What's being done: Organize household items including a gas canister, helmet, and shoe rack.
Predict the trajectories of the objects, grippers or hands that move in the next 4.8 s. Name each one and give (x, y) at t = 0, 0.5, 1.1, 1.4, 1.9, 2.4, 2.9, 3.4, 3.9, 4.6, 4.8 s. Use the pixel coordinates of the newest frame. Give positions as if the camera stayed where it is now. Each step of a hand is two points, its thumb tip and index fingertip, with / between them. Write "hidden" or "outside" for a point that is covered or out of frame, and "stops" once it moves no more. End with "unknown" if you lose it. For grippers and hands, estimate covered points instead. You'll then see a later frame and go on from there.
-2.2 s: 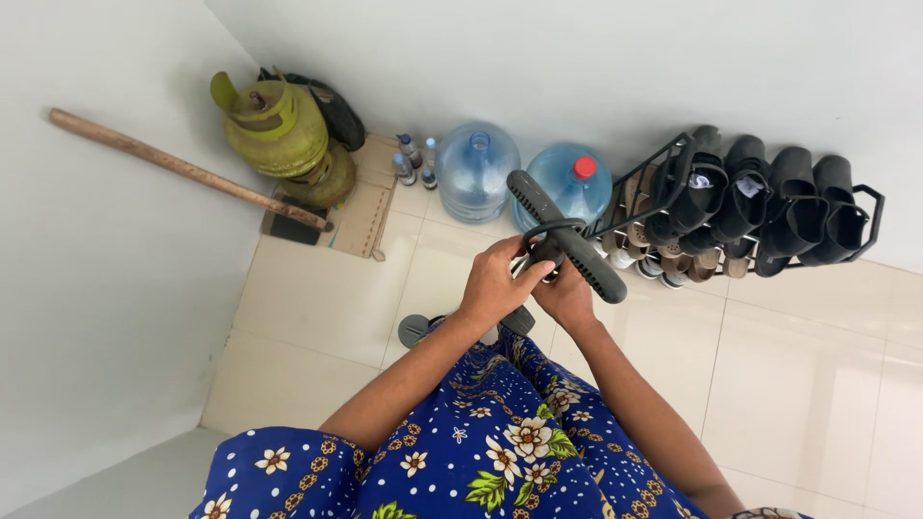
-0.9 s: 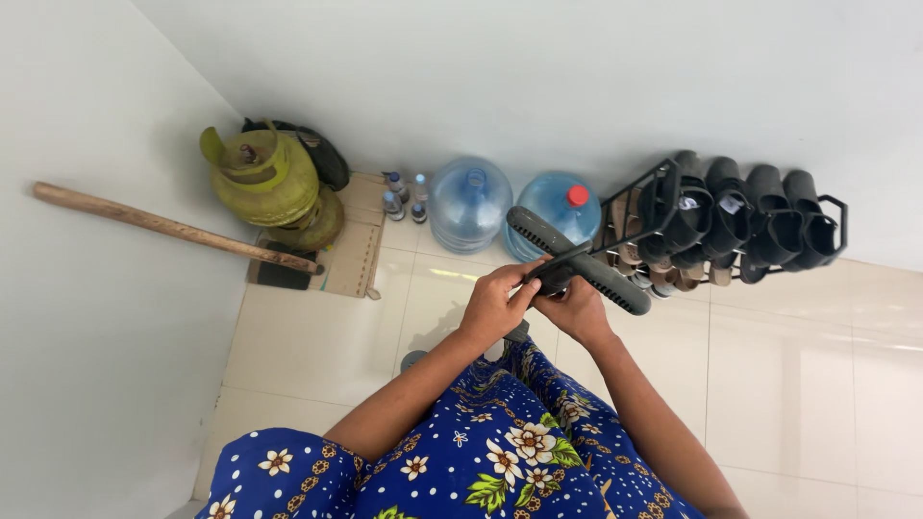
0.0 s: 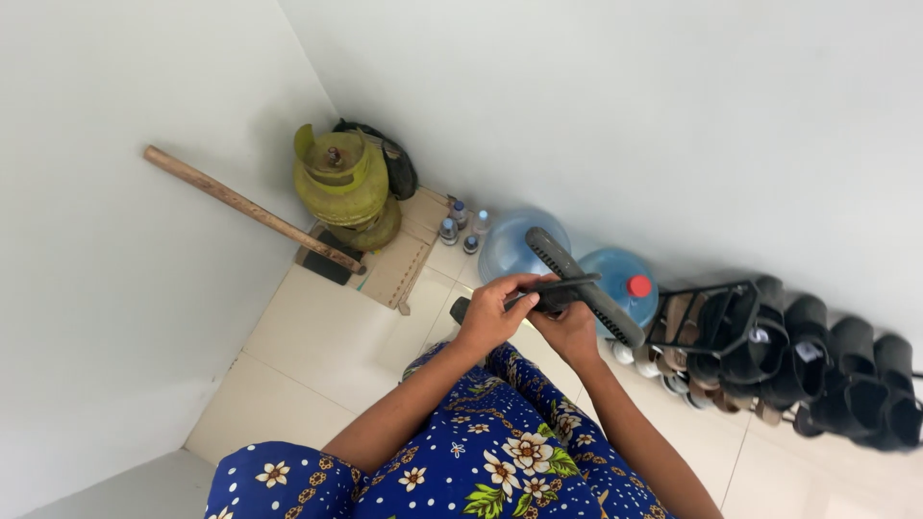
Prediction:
black bicycle floor pump: (555, 296) (536, 258) (468, 213) (431, 182) (421, 153) (425, 128) (434, 143) (430, 155) (420, 165) (404, 155) (405, 158)
left hand: (535, 296)/(539, 278) (519, 262)/(508, 241) (440, 207)/(453, 205) (383, 158)/(414, 168) (382, 128)/(408, 139) (397, 108)/(416, 118) (406, 118)/(421, 126) (409, 140)/(419, 139) (402, 153)/(406, 150) (402, 158)/(393, 163) (400, 158)/(393, 163)
right hand: (526, 307)/(539, 283) (518, 268)/(527, 248) (450, 219)/(467, 199) (415, 189)/(433, 171) (410, 161)/(426, 144) (414, 135)/(424, 122) (428, 155)/(435, 154) (425, 163)/(429, 161) (415, 173)/(421, 173) (402, 169)/(415, 155) (405, 167)/(417, 149)

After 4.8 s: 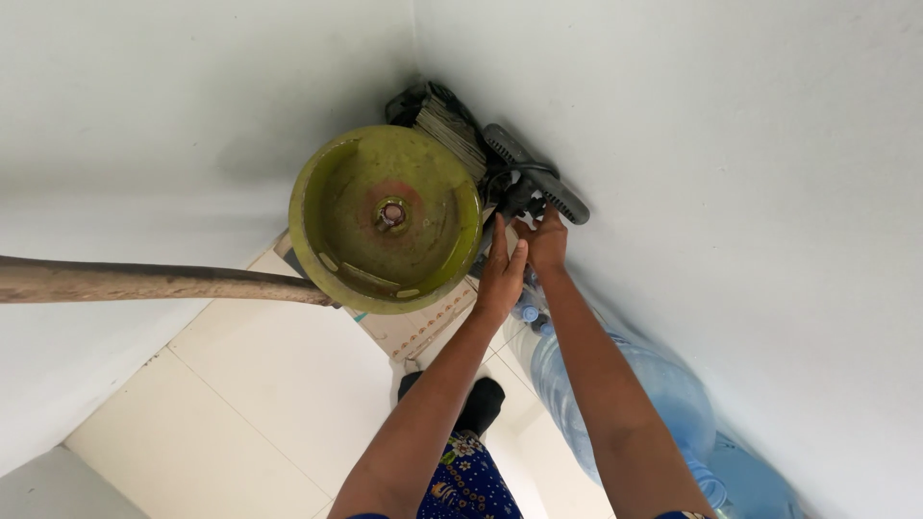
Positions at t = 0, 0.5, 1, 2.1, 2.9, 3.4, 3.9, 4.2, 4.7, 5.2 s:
black bicycle floor pump: (515, 198) (489, 205) stops
left hand: (523, 239)/(497, 215) (519, 248)/(498, 223) (525, 280)/(506, 248) (485, 490)/(483, 430) outside outside outside outside outside outside
right hand: (511, 219)/(544, 193) (522, 227)/(568, 206) (532, 251)/(578, 226) (530, 477)/(562, 437) outside outside outside outside outside outside

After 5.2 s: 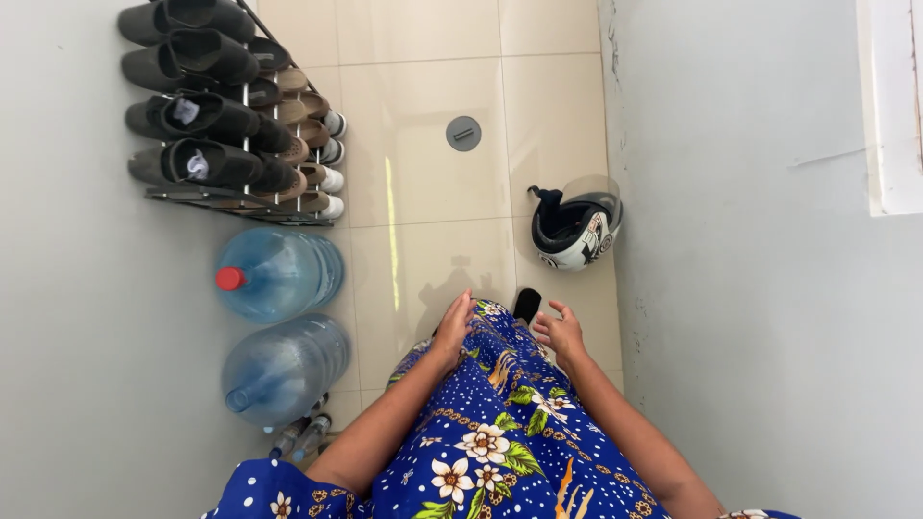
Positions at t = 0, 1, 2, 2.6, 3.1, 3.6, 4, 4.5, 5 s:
white motorcycle helmet: (575, 229) (575, 229) (578, 228) (556, 224) (511, 216) (523, 202) (518, 214) (470, 199) (415, 200)
left hand: (464, 296)/(468, 290) (535, 242)/(531, 242) (548, 228)/(543, 231) (529, 232)/(526, 234) (477, 231)/(463, 231) (459, 229)/(457, 230) (446, 250)/(448, 249) (394, 264)/(413, 254) (320, 269)/(354, 249)
right hand: (539, 314)/(549, 302) (585, 244)/(591, 224) (564, 247)/(557, 237) (550, 237)/(549, 223) (526, 217)/(532, 204) (524, 200)/(521, 187) (523, 174)/(520, 188) (505, 141)/(490, 155) (449, 144)/(434, 158)

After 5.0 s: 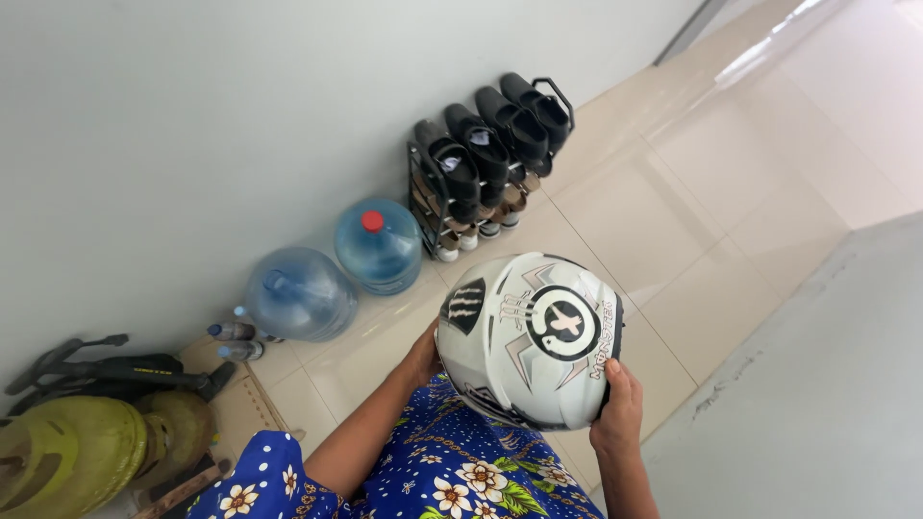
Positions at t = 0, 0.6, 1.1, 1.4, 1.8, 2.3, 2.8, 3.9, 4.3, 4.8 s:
white motorcycle helmet: (528, 342) (334, 340) (58, 479) (5, 507) (4, 487) (19, 486) (14, 479) (33, 484) (16, 488) outside
left hand: (441, 307)/(462, 318) (250, 358)/(287, 354) outside outside outside outside outside outside outside outside
right hand: (616, 364)/(592, 354) (390, 314)/(378, 318) (114, 398)/(99, 418) (67, 414)/(53, 437) (68, 393)/(51, 411) (74, 386)/(64, 411) (53, 386)/(57, 402) (47, 385)/(57, 402) (29, 392)/(30, 410) (0, 401)/(1, 421)

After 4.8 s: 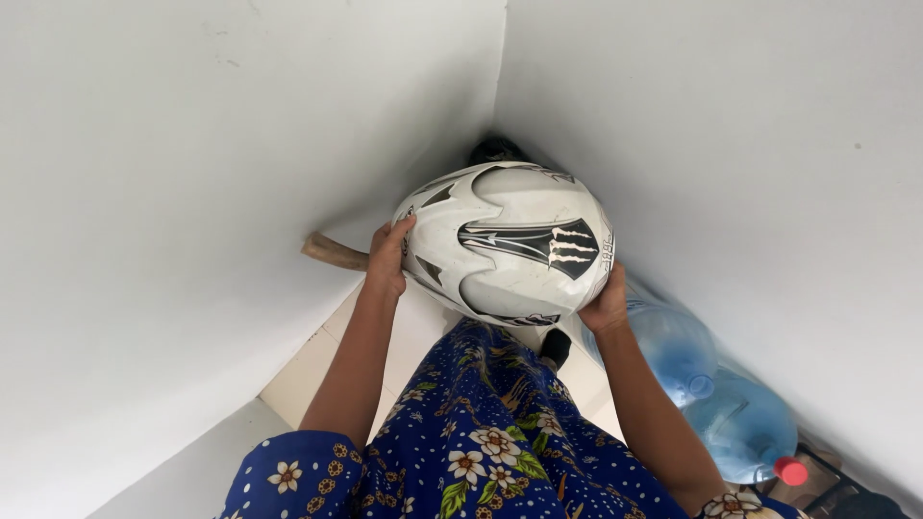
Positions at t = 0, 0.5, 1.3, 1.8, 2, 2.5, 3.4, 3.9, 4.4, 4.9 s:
white motorcycle helmet: (503, 244) (500, 238) (477, 248) (443, 284) (445, 282) stops
left hand: (411, 217)/(414, 220) (409, 216)/(414, 217) (386, 232)/(371, 233) (382, 272)/(357, 270) (407, 285)/(373, 269) (499, 372)/(474, 316) outside/(609, 493) outside outside outside
right hand: (608, 254)/(577, 242) (604, 259)/(578, 246) (588, 270)/(574, 266) (548, 296)/(536, 291) (548, 299)/(542, 295) (550, 349)/(543, 338) (601, 511)/(595, 490) outside outside outside

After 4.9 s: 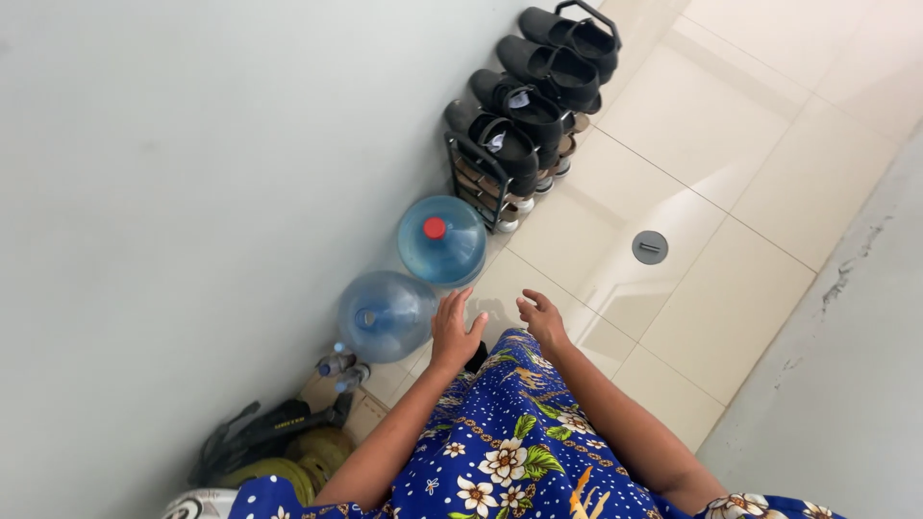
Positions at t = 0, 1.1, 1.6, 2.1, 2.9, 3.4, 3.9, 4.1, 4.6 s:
black and white sock: (495, 141) (495, 141) (495, 141) (495, 141) (495, 141) (495, 135) (507, 127) (515, 109) (518, 90)
black and white sock: (519, 99) (519, 99) (519, 99) (519, 99) (519, 99) (506, 92) (503, 66) (503, 45) (511, 10)
left hand: (486, 316)/(468, 288) (617, 237)/(602, 217) (602, 202)/(585, 191) (568, 148)/(550, 137) (530, 136)/(515, 138) (519, 131)/(497, 140) (534, 129)/(520, 137) (537, 115)/(530, 113) (535, 92)/(521, 90)
right hand: (518, 299)/(524, 292) (647, 223)/(644, 222) (643, 191)/(640, 193) (614, 126)/(614, 130) (538, 77)/(524, 62) (510, 87)/(502, 72) (508, 44)/(508, 48) (516, 17)/(512, 22) outside

